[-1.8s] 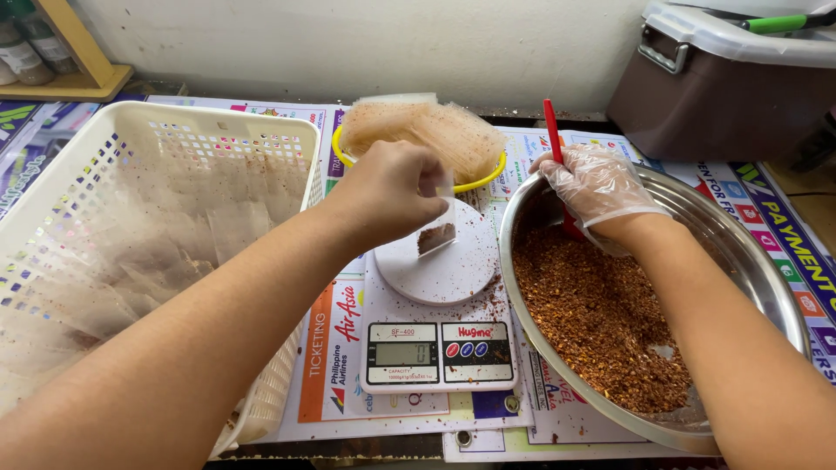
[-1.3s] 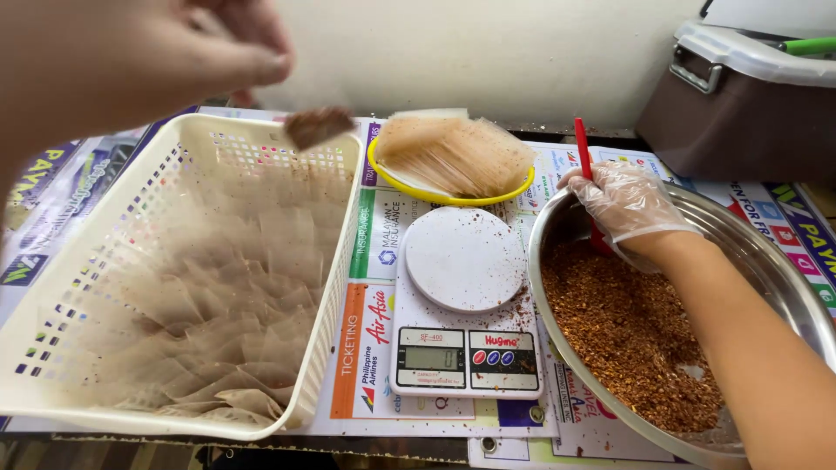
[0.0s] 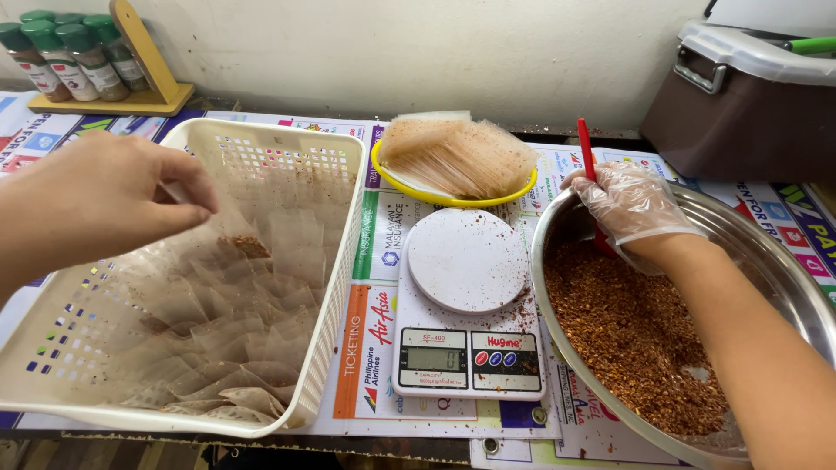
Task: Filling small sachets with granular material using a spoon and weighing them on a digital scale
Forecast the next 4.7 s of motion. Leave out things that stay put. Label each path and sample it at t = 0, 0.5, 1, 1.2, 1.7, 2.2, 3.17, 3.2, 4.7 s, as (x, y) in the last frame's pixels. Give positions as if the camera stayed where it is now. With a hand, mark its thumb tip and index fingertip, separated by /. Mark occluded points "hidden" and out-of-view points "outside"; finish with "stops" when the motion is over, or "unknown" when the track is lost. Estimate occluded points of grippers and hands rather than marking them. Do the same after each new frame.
small clear sachet: (232, 225) (211, 225) (229, 245) (228, 247) (237, 252) (240, 253) hidden hidden hidden
left hand: (188, 213)/(210, 223) (181, 199)/(196, 214) (203, 222)/(208, 238) (178, 240)/(210, 263) (188, 254)/(206, 278) (176, 260)/(192, 267) (352, 166)/(380, 127) (357, 146)/(394, 120) (468, 214)/(468, 196)

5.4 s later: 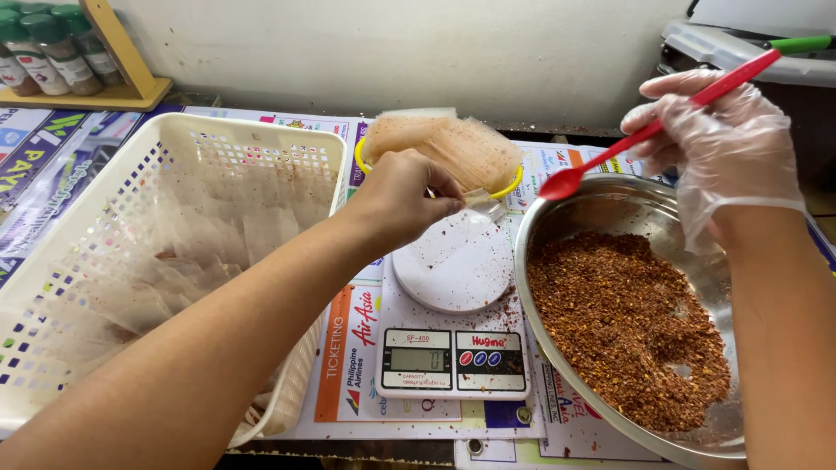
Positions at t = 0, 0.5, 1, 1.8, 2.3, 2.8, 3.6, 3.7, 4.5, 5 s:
red plastic spoon: (653, 128) (592, 153) (547, 166) (655, 177) (588, 222) (618, 197) (581, 224) (594, 214) (662, 219) (606, 231)
small clear sachet: (460, 232) (460, 235) (480, 224) (479, 227) (484, 229) stops
left hand: (460, 206)/(459, 206) (469, 207)/(466, 211) (484, 255)/(478, 168) (450, 238)/(476, 190) (460, 247)/(475, 199) (463, 248)/(468, 204) (461, 254)/(467, 209) (462, 253)/(467, 209) (465, 258)/(464, 215) (466, 259)/(464, 215)
right hand: (658, 98)/(645, 93) (628, 108)/(603, 128) (573, 143)/(554, 153) (665, 137)/(654, 147) (591, 179)/(586, 206) (632, 149)/(626, 167) (582, 181)/(581, 206) (598, 167)/(594, 194) (658, 150)/(655, 171) (595, 179)/(596, 212)

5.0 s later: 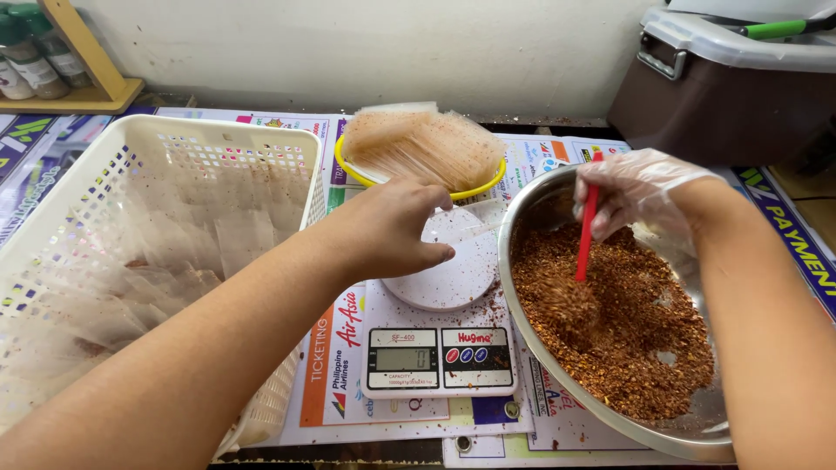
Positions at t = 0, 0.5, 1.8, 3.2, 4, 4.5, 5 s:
red plastic spoon: (588, 222) (624, 192) (561, 149) (596, 218) (591, 136) (594, 143) (576, 161)
small clear sachet: (468, 225) (468, 225) (461, 220) (470, 155) (448, 249) stops
left hand: (448, 255)/(445, 210) (449, 254)/(446, 212) (461, 246)/(458, 208) (474, 202)/(488, 182) (424, 235)/(411, 210) (413, 209)/(403, 197) (408, 213)/(401, 208)
right hand: (575, 170)/(578, 203) (627, 135)/(629, 157) (623, 88)/(599, 119) (547, 143)/(556, 146) (679, 80)/(659, 86) (677, 54)/(675, 86) (613, 89)/(622, 114)

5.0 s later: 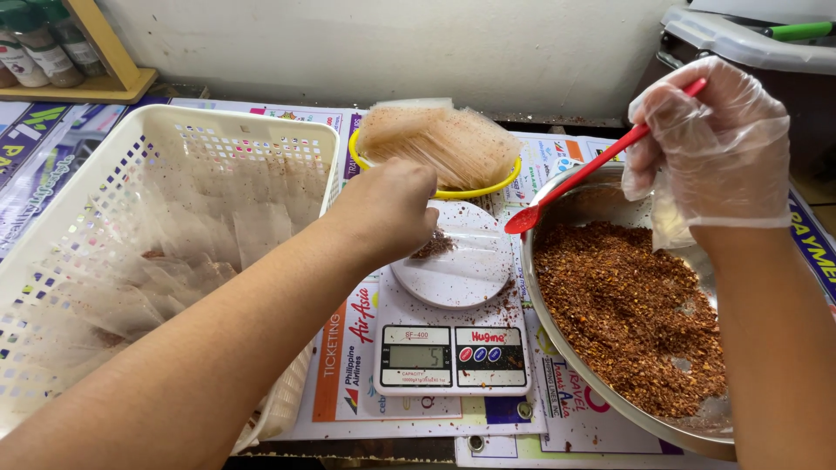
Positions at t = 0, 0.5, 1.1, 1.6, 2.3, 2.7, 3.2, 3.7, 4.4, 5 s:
red plastic spoon: (601, 159) (566, 197) (555, 194) (581, 136) (652, 170) (551, 190) (578, 178) (610, 167) stops
steel bowl of chili flakes: (666, 308) (666, 308) (666, 308) (666, 308) (666, 308) (666, 308) (677, 304) (695, 295) stops
small clear sachet: (456, 247) (456, 247) (458, 245) (447, 223) (440, 225) (443, 224) (446, 221) (441, 227) (447, 228) (455, 235)
left hand: (423, 209)/(416, 204) (426, 216)/(416, 209) (415, 236)/(432, 228) (450, 246)/(448, 234) (444, 205)/(449, 218) (451, 200)/(435, 208) (446, 210)/(450, 188) (432, 202)/(437, 215) (425, 204)/(420, 220) (440, 208)/(448, 220)
right hand: (644, 86)/(650, 113) (576, 169)/(577, 179) (573, 138)/(579, 168) (675, 65)/(634, 96) (720, 58)/(706, 81) (539, 157)/(542, 160) (564, 169)/(571, 170) (599, 150)/(611, 161) stops

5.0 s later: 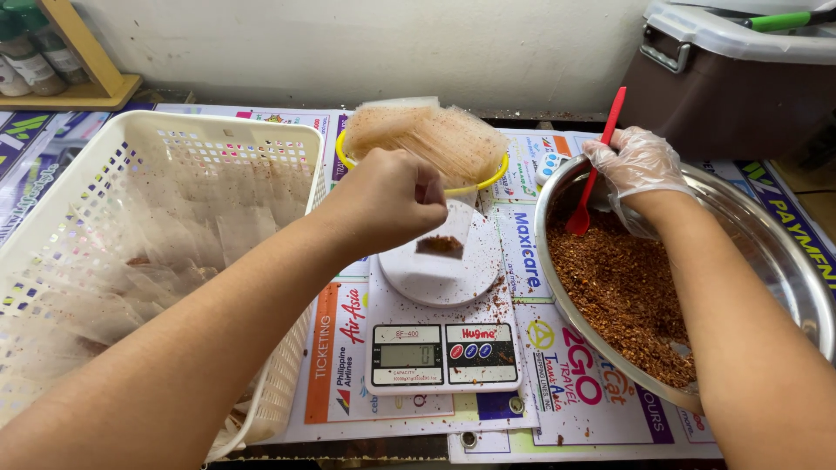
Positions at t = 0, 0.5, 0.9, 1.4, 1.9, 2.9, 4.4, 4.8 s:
small clear sachet: (443, 234) (445, 218) (274, 95) (174, 245) (126, 259) (101, 235) hidden hidden
left hand: (427, 207)/(435, 219) (450, 207)/(436, 211) (254, 44)/(262, 46) (153, 235)/(173, 227) (126, 264)/(128, 259) (110, 220)/(108, 219) (406, 186)/(413, 186) (417, 161)/(426, 170)

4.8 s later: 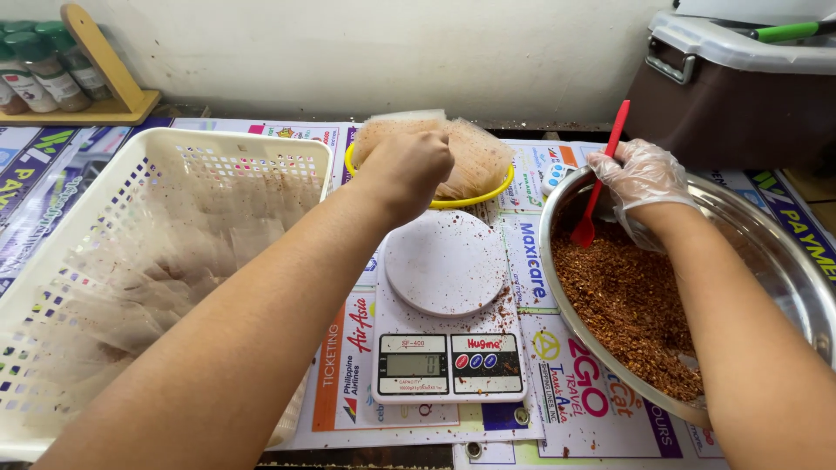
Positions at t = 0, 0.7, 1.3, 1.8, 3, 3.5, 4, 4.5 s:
red plastic spoon: (602, 174) (602, 173) (598, 163) (597, 171) (631, 157) (598, 148) (543, 170) (551, 173)
small clear sachet: hidden hidden (482, 227) (467, 251) (456, 232) (464, 244) (475, 237) (466, 232)
left hand: (424, 172)/(432, 181) (437, 164)/(445, 169) (460, 223)/(496, 168) (438, 263)/(456, 255) (465, 212)/(459, 225) (471, 215)/(465, 231) (473, 253)/(466, 191) (480, 253)/(462, 226)
right hand: (591, 158)/(602, 152) (589, 158)/(600, 154) (559, 147)/(580, 146) (582, 159)/(573, 163) (670, 95)/(653, 118) (634, 104)/(633, 117) (582, 136)/(564, 154) (595, 130)/(584, 146)

